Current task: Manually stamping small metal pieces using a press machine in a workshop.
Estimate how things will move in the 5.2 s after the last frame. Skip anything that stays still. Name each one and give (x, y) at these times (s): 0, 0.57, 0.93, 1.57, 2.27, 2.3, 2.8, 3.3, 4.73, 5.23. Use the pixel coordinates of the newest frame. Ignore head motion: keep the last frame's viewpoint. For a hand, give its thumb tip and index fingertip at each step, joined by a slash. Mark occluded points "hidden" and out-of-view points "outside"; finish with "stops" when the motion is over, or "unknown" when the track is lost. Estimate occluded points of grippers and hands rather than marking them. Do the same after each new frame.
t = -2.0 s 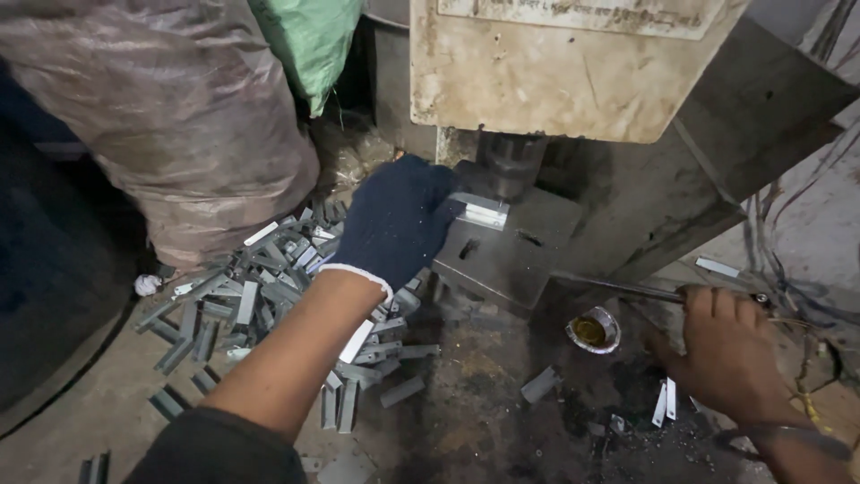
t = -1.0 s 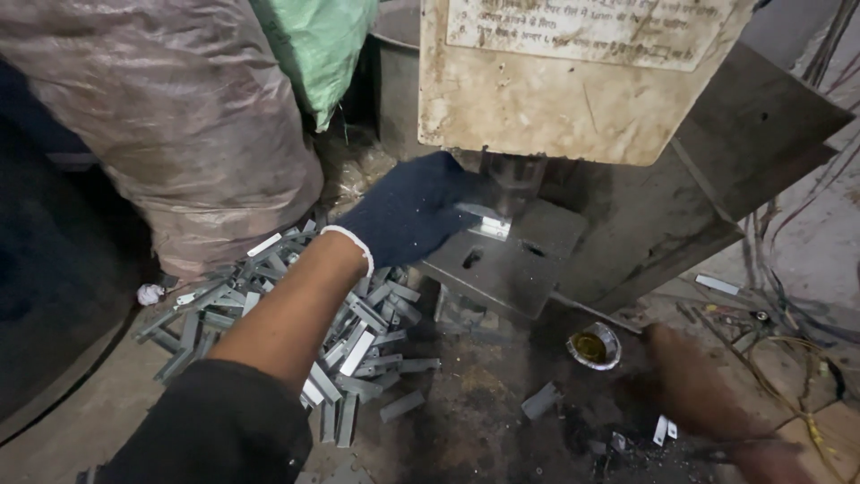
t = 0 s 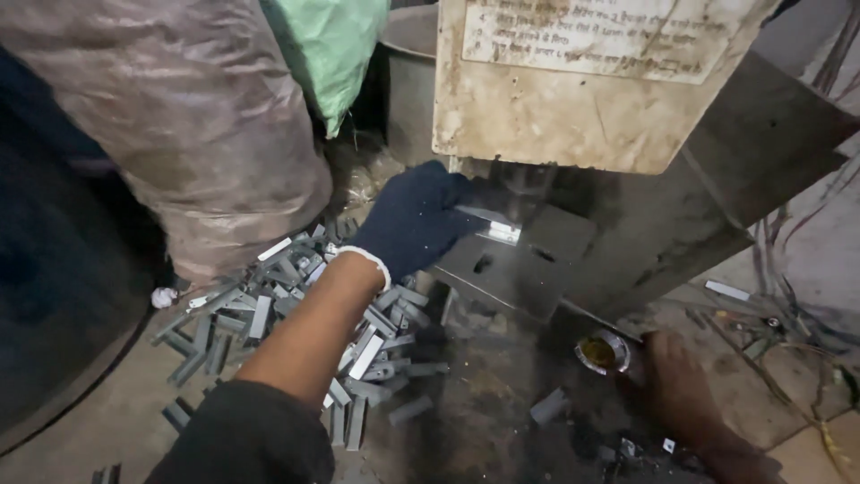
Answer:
dark metal press lever: (621, 335) (616, 333) (620, 329) (707, 270) stops
small metal channel piece: (490, 225) (490, 223) (489, 224) (487, 239) (502, 249) (503, 250) (496, 242) (481, 264) (476, 236) (488, 241)
left hand: (478, 223)/(462, 199) (473, 218)/(463, 190) (471, 220)/(472, 188) (478, 249)/(471, 229) (500, 265)/(490, 238) (497, 266)/(491, 237) (483, 266)/(491, 223) (469, 268)/(482, 242) (463, 251)/(461, 224) (478, 252)/(476, 239)
right hand: (620, 375)/(646, 345) (613, 381)/(638, 339) (643, 359)/(658, 331) unknown

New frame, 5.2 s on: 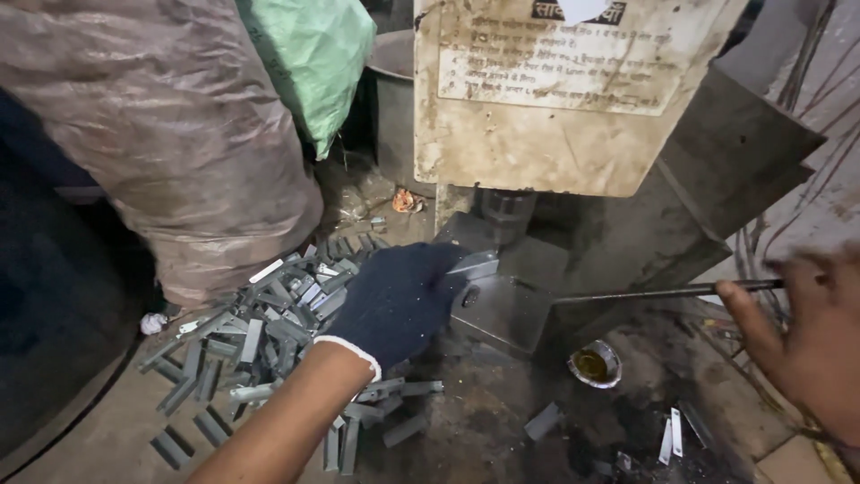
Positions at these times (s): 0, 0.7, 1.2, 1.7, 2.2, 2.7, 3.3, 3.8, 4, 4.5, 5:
dark metal press lever: (691, 290) (676, 320) (654, 331) (627, 348) (651, 331) (689, 291) (687, 292) (684, 292) (664, 312) (654, 327) (625, 345)
small metal channel piece: (473, 266) (479, 264) (481, 258) (481, 254) (480, 255) (466, 257) (428, 274) (486, 265) (485, 256) (474, 252) (478, 257)
left hand: (463, 278)/(461, 264) (463, 272)/(461, 257) (464, 260)/(457, 250) (472, 265)/(462, 249) (466, 262)/(449, 259) (456, 275)/(444, 215) (427, 263)/(414, 208) (501, 272)/(480, 225) (497, 266)/(474, 214) (474, 267)/(467, 233) (486, 261)/(480, 249)
right hand: (738, 287)/(793, 263) (710, 352)/(760, 314) (667, 391)/(717, 330) (680, 417)/(716, 387) (720, 348)/(753, 327) (727, 309)/(761, 280) (725, 308)/(766, 279) (715, 320)/(753, 274) (693, 360)/(735, 302) (662, 385)/(715, 322) (621, 420)/(645, 368)

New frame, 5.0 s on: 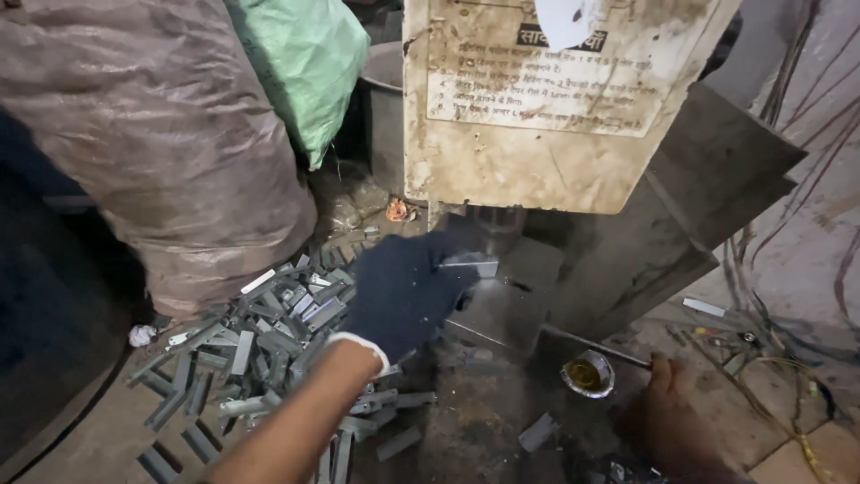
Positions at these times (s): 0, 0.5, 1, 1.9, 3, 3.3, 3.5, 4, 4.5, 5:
dark metal press lever: (615, 352) (609, 355) (670, 301) (673, 301) (673, 304) stops
small metal channel piece: (469, 266) (470, 260) (470, 266) (457, 282) (463, 304) stops
left hand: (477, 271)/(472, 259) (465, 270)/(459, 251) (462, 276)/(454, 267) (463, 302)/(453, 277) (551, 225)/(545, 194) (549, 225)/(545, 193) (550, 224)/(548, 186) (552, 219)/(541, 184) (551, 228)/(523, 200) (451, 294)/(439, 270)
right hand: (612, 427)/(635, 375) (666, 417)/(684, 389) (712, 326)/(742, 284) (704, 334)/(740, 286) (696, 338)/(735, 289) (700, 344)/(735, 295) (696, 345)/(736, 297) (692, 346)/(736, 297) stops

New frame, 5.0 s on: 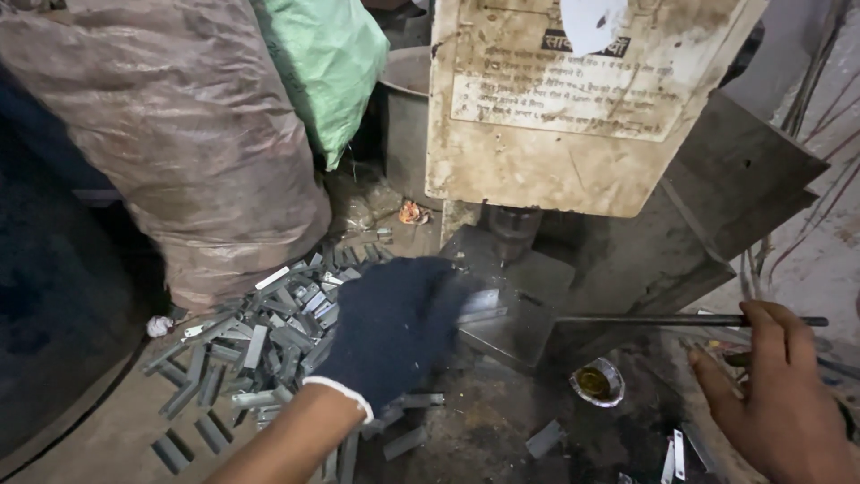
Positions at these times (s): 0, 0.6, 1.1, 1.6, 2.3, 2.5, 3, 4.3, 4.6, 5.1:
dark metal press lever: (691, 320) (690, 316) (656, 342) (657, 346) (611, 362) (628, 360) (709, 311) (709, 311) (709, 311) (690, 315)
small metal channel piece: (478, 305) (487, 282) (491, 271) (481, 264) (480, 258) (481, 265) (473, 271) (472, 278) (472, 279) (469, 287)
left hand: (466, 299)/(454, 275) (483, 304)/(467, 288) (484, 292)/(466, 277) (466, 263)/(454, 251) (465, 253)/(457, 241) (461, 262)/(455, 247) (462, 278)/(449, 259) (464, 289)/(451, 273) (462, 287)/(452, 271) (461, 296)/(449, 281)
right hand: (703, 361)/(756, 305) (698, 362)/(751, 302) (666, 404)/(714, 341) (664, 409)/(705, 342) (691, 430)/(713, 394) (697, 393)/(725, 358) (617, 321)/(635, 288) (475, 247)/(524, 273) (658, 342)/(651, 346) (739, 295)/(747, 302)

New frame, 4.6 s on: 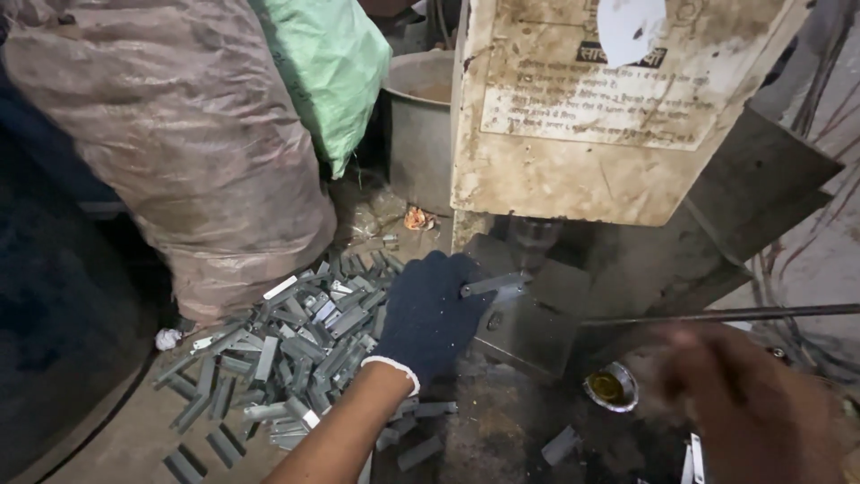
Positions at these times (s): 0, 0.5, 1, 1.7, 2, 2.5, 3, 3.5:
dark metal press lever: (732, 315) (716, 318) (710, 315) (703, 315) (674, 342) (651, 363) (696, 322) (711, 314)
small metal channel piece: (493, 285) (491, 293) (399, 276) (508, 285) (510, 283) (499, 279) (487, 281) (485, 287)
left hand: (484, 293)/(473, 277) (484, 302)/(471, 287) (376, 276)/(388, 271) (510, 298)/(492, 287) (514, 295)/(494, 283) (501, 289)/(485, 280) (479, 281)/(465, 274) (472, 294)/(463, 283)
right hand: (683, 345)/(674, 349) (764, 298)/(771, 304) (756, 315)/(773, 309) (735, 324)/(768, 315) (700, 377)/(733, 332) (671, 415)/(694, 364) (735, 347)/(770, 317) (723, 351)/(750, 317)

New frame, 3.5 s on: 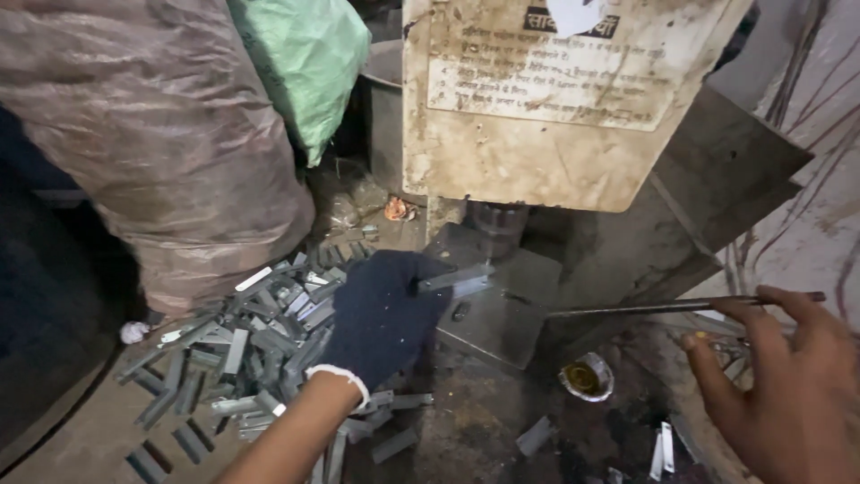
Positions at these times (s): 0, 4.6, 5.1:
bunch of metal channel pieces: (662, 450) outside outside
left hand: (443, 288)/(435, 276) outside unknown
right hand: (698, 343)/(726, 308) outside outside

